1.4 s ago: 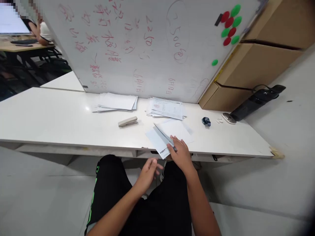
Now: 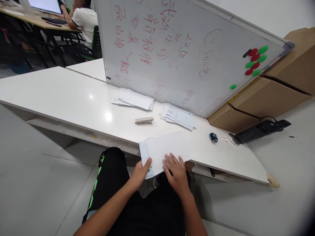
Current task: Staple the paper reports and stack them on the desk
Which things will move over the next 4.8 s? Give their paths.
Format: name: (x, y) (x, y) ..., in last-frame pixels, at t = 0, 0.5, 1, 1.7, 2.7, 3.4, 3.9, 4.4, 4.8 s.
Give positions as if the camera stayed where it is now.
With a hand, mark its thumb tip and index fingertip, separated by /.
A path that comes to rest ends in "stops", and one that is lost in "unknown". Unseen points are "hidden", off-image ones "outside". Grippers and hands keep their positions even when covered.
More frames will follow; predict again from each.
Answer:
blank-backed white paper report: (164, 152) (168, 156) (182, 117) (178, 117) (176, 118) (176, 118) (172, 119) (169, 123) (168, 124)
left hand: (152, 157)/(155, 160) (151, 158)/(153, 158) (171, 120)/(168, 124) (166, 115)/(166, 118) (164, 115)/(163, 118) (167, 115)/(163, 117) (149, 110)/(145, 110) (148, 112)/(145, 108) unknown
right hand: (165, 168)/(162, 161) (186, 157)/(189, 146) (185, 120)/(185, 119) (181, 121)/(178, 120) (179, 121)/(181, 120) (182, 120)/(181, 118) (182, 121)/(182, 119) (179, 121)/(178, 121) (177, 121)/(177, 121)

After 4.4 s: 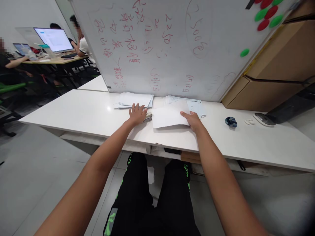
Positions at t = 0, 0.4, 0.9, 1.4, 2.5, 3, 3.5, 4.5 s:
blank-backed white paper report: (171, 116) (171, 118) (169, 121) (168, 120) (167, 124) (164, 127) (164, 128) (172, 121)
right hand: (180, 112)/(181, 112) (179, 112)/(180, 113) (174, 115)/(179, 114) (174, 113)/(181, 112) (174, 122)/(174, 122) (173, 129)/(171, 128) (173, 129)/(171, 127) (183, 123)/(184, 120)

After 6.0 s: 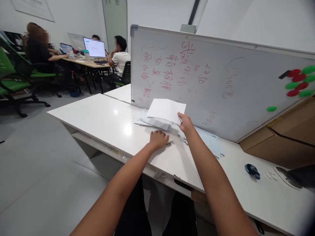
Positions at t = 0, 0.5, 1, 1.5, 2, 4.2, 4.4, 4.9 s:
blank-backed white paper report: (166, 110) (157, 119) stops
printed paper report with red stamp: (207, 141) (207, 141) (207, 140) (208, 140) (209, 140) (220, 137) (219, 138) (221, 139)
right hand: (176, 113)/(176, 112) (187, 134)/(188, 126) (203, 146)/(200, 144) (194, 141)/(198, 138) (195, 139)/(197, 138) (205, 139)/(203, 137) (205, 139)/(202, 138) (204, 138)/(202, 135)

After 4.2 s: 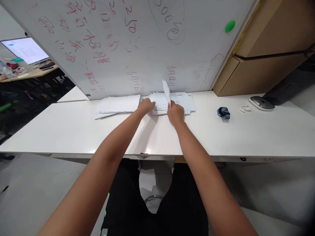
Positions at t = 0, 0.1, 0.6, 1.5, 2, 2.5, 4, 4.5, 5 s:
printed paper report with red stamp: (170, 97) (169, 98) (167, 99) (153, 147) (162, 147) (158, 148) (152, 130) (159, 137) (158, 135)
beige stapler: hidden hidden hidden (121, 129) (121, 129) (121, 129) (121, 129) (131, 126) (130, 127)
right hand: (169, 104)/(169, 103) (169, 104)/(169, 104) (166, 104)/(167, 101) (139, 165)/(140, 143) (155, 157)/(158, 142) (146, 164)/(147, 143) (162, 137)/(165, 130) (170, 142)/(171, 136) (168, 141)/(170, 135)

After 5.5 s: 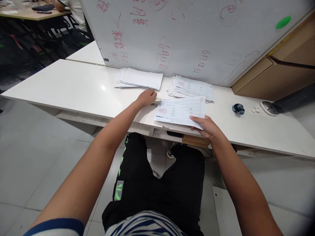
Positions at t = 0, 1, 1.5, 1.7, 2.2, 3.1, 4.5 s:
printed paper report with red stamp: (181, 111) (196, 82) (143, 79) stops
printed paper report with red stamp: (193, 88) (193, 88) (193, 88) (193, 88) (194, 87) (196, 82) (200, 86)
left hand: (157, 93)/(156, 98) (156, 95)/(157, 94) (155, 94)/(156, 96) (155, 93)/(155, 92) (169, 84)/(169, 83) (186, 94)/(185, 92) (202, 77)/(201, 73)
right hand: (189, 117)/(189, 113) (195, 92)/(198, 90) (156, 78)/(163, 72) (176, 89)/(181, 83) (191, 90)/(189, 94) (199, 85)/(197, 92) (201, 87)/(200, 78)

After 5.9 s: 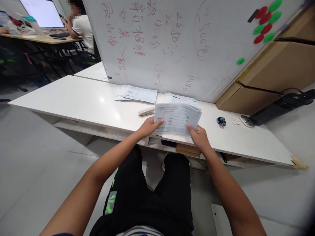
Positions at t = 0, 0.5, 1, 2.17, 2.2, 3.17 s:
printed paper report with red stamp: (177, 119) (183, 134) (174, 132) (170, 131) (170, 131) (178, 96)
beige stapler: (146, 111) (153, 116) (151, 117) (154, 119) (154, 119) hidden
left hand: (162, 119)/(163, 119) (153, 113)/(150, 117) (157, 106)/(154, 109) (159, 110)/(159, 107) (158, 109)/(158, 106) unknown
right hand: (188, 126)/(187, 123) (193, 140)/(193, 139) (185, 138)/(184, 137) (180, 136)/(180, 135) (181, 136)/(180, 135) (182, 104)/(184, 103)

